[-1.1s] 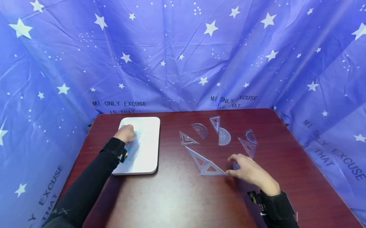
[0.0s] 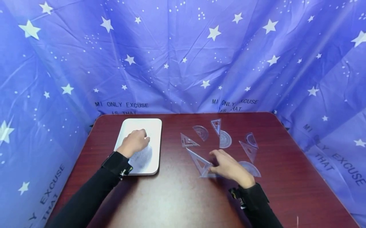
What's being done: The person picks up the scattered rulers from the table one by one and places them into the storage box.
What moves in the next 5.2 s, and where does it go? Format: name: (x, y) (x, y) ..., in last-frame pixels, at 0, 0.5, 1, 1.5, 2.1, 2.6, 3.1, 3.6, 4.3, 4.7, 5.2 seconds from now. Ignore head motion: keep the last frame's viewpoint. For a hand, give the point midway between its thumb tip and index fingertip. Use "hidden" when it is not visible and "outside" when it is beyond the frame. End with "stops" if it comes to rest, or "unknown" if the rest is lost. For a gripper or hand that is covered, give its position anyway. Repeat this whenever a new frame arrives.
long clear set square: (200, 163) (198, 162) (198, 161) (196, 159) (190, 152) (188, 152) (174, 150) (147, 136) (134, 141) stops
left hand: (149, 139) (159, 143) (163, 147) (173, 149) (188, 154) (187, 154) (173, 146) (147, 132) (129, 141) (130, 141) (132, 141)
right hand: (211, 163) (203, 162) (202, 164) (201, 162) (195, 156) (192, 157) (201, 165) (216, 169) (222, 173) stops

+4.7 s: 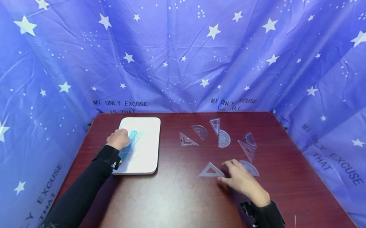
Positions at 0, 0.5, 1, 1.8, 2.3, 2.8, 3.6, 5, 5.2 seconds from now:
clear set square with triangular cutout: (210, 171) (210, 171) (210, 171) (208, 171) (208, 170) (210, 170) (211, 171) (200, 166) (197, 164)
left hand: (128, 141) (131, 140) (152, 138) (172, 149) (177, 155) (178, 155) (184, 159) (198, 165) (196, 158)
right hand: (223, 173) (222, 173) (213, 170) (212, 173) (213, 173) (216, 173) (216, 173) (209, 170) (208, 168)

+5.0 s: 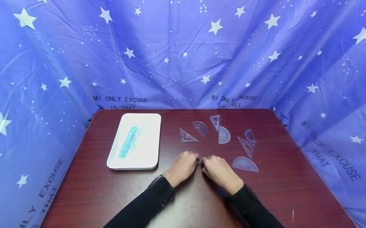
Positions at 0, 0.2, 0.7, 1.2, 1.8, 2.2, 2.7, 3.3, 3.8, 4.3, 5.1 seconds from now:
clear set square with triangular cutout: (201, 162) (198, 160) (199, 148) (199, 147) (166, 138) (138, 137) (136, 138) (135, 139) hidden hidden hidden
large clear protractor: (245, 165) (245, 165) (245, 165) (245, 165) (245, 165) (245, 165) (243, 163) (241, 163) (237, 162) (226, 159) (198, 168)
left hand: (198, 162) (197, 154) (200, 150) (197, 148) (165, 132) (137, 133) (132, 140) (133, 137) (145, 132) (167, 134) (200, 165)
right hand: (209, 167) (209, 164) (204, 149) (202, 147) (230, 151) (246, 160) (245, 165) (244, 163) (241, 164) (230, 160) (202, 168)

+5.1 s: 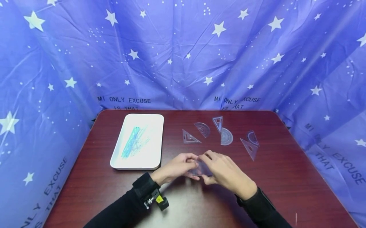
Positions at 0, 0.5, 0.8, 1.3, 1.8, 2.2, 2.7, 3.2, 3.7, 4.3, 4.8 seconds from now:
large clear protractor: (201, 168) (196, 168) (192, 162) (167, 143) (144, 142) (142, 143) stops
clear protractor with white markings: (226, 137) (226, 137) (226, 137) (226, 137) (226, 137) (226, 137) (226, 137) (225, 136) (226, 140) (221, 142) (197, 146)
left hand: (202, 166) (198, 164) (190, 159) (165, 140) (142, 141) (139, 142) (142, 142) (149, 145) (156, 152) (168, 153) (183, 152)
right hand: (204, 168) (202, 168) (205, 165) (223, 160) (246, 153) (247, 150) (237, 140) (228, 138) (229, 141) (226, 144) (203, 147)

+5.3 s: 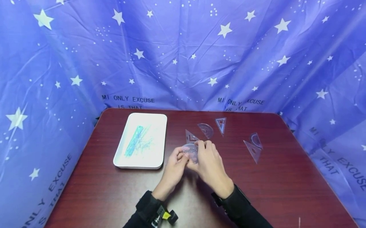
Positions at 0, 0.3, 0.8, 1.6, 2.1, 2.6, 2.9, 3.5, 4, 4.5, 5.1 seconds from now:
clear protractor with white markings: (191, 152) (191, 151) (191, 148) (166, 132) (152, 128) (153, 131) (154, 134) hidden hidden hidden hidden
left hand: (191, 153) (192, 153) (190, 148) (165, 127) (158, 127) (157, 130) (155, 132) (160, 135) (173, 143) (177, 146) (181, 148)
right hand: (195, 152) (196, 152) (197, 148) (224, 152) (234, 163) (237, 168) (237, 169) (230, 160) (212, 144) (199, 139) (193, 139)

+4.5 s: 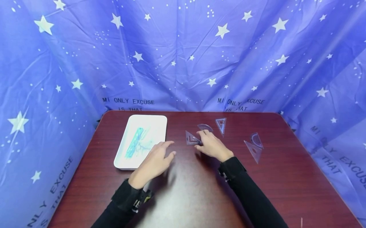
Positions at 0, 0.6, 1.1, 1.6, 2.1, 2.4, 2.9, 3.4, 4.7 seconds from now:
small clear isosceles set square: (192, 139) (190, 138) (192, 142) (193, 141) (187, 143) (186, 144) (185, 147) (165, 137) (147, 130)
left hand: (176, 147) (180, 148) (182, 150) (184, 149) (188, 146) (186, 147) (183, 145) (165, 133) (150, 131)
right hand: (199, 140) (193, 140) (196, 143) (197, 144) (190, 146) (189, 147) (189, 151) (203, 154) (231, 169)

